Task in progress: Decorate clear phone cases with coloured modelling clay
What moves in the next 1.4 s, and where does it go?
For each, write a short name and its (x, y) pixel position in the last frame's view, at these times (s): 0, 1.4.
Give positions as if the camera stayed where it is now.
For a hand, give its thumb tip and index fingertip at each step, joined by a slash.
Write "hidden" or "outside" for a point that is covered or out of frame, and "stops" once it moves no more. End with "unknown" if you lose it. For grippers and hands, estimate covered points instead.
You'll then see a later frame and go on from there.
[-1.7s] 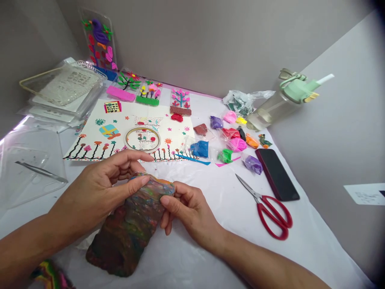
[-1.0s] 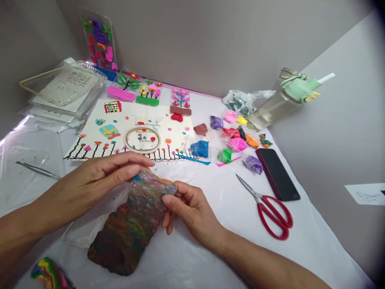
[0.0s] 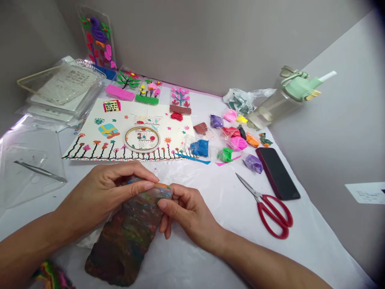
phone case covered in marbled clay: (128, 231) (133, 223)
left hand: (157, 181)/(157, 186) (144, 177)/(147, 170)

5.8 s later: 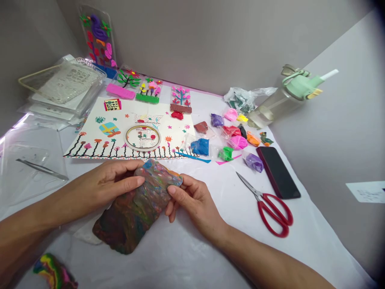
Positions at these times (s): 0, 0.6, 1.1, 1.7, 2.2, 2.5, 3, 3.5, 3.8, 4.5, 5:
phone case covered in marbled clay: (137, 206) (138, 203) (141, 205) (147, 197) (151, 188) (152, 184) (149, 187) (148, 244) (192, 180) (170, 195) (223, 244)
right hand: (168, 186)/(166, 193) (168, 184)/(171, 193) (166, 191)/(164, 190) (170, 183)/(170, 192) (173, 179)/(171, 185) (175, 178)/(171, 181) (170, 183)/(165, 182) (170, 239)/(167, 211) (246, 204)/(234, 165) (175, 239)/(182, 208) outside/(192, 209)

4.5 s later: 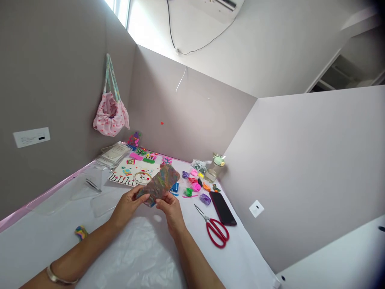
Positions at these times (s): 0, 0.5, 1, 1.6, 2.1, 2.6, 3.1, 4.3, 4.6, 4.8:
phone case covered in marbled clay: (158, 185) (172, 200) (161, 184) (159, 184) (160, 184) (161, 185) (160, 185) (160, 188) stops
left hand: (152, 194)/(155, 190) (155, 208)/(167, 205) (156, 197)/(160, 195) (156, 204)/(157, 201) (156, 203)/(158, 198) (157, 205)/(159, 199) (156, 204)/(158, 198) (155, 202)/(158, 198) (156, 205)/(159, 198) (155, 201)/(155, 197)
right hand: (156, 200)/(160, 196) (167, 198)/(164, 190) (160, 198)/(162, 195) (154, 200)/(157, 202) (158, 196)/(160, 203) (159, 196)/(161, 203) (157, 199)/(160, 202) (163, 195)/(163, 200) (168, 190)/(163, 200) (170, 189)/(163, 198)

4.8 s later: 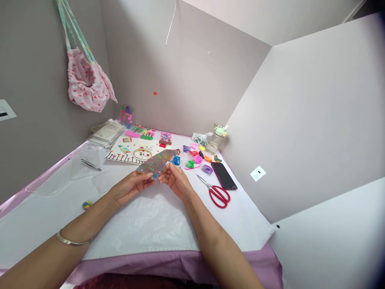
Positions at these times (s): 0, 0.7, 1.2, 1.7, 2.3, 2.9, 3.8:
right hand: (169, 162)/(163, 171) (164, 167)/(163, 171) (165, 167)/(162, 172) (163, 170)/(162, 173) (163, 172)/(160, 177) stops

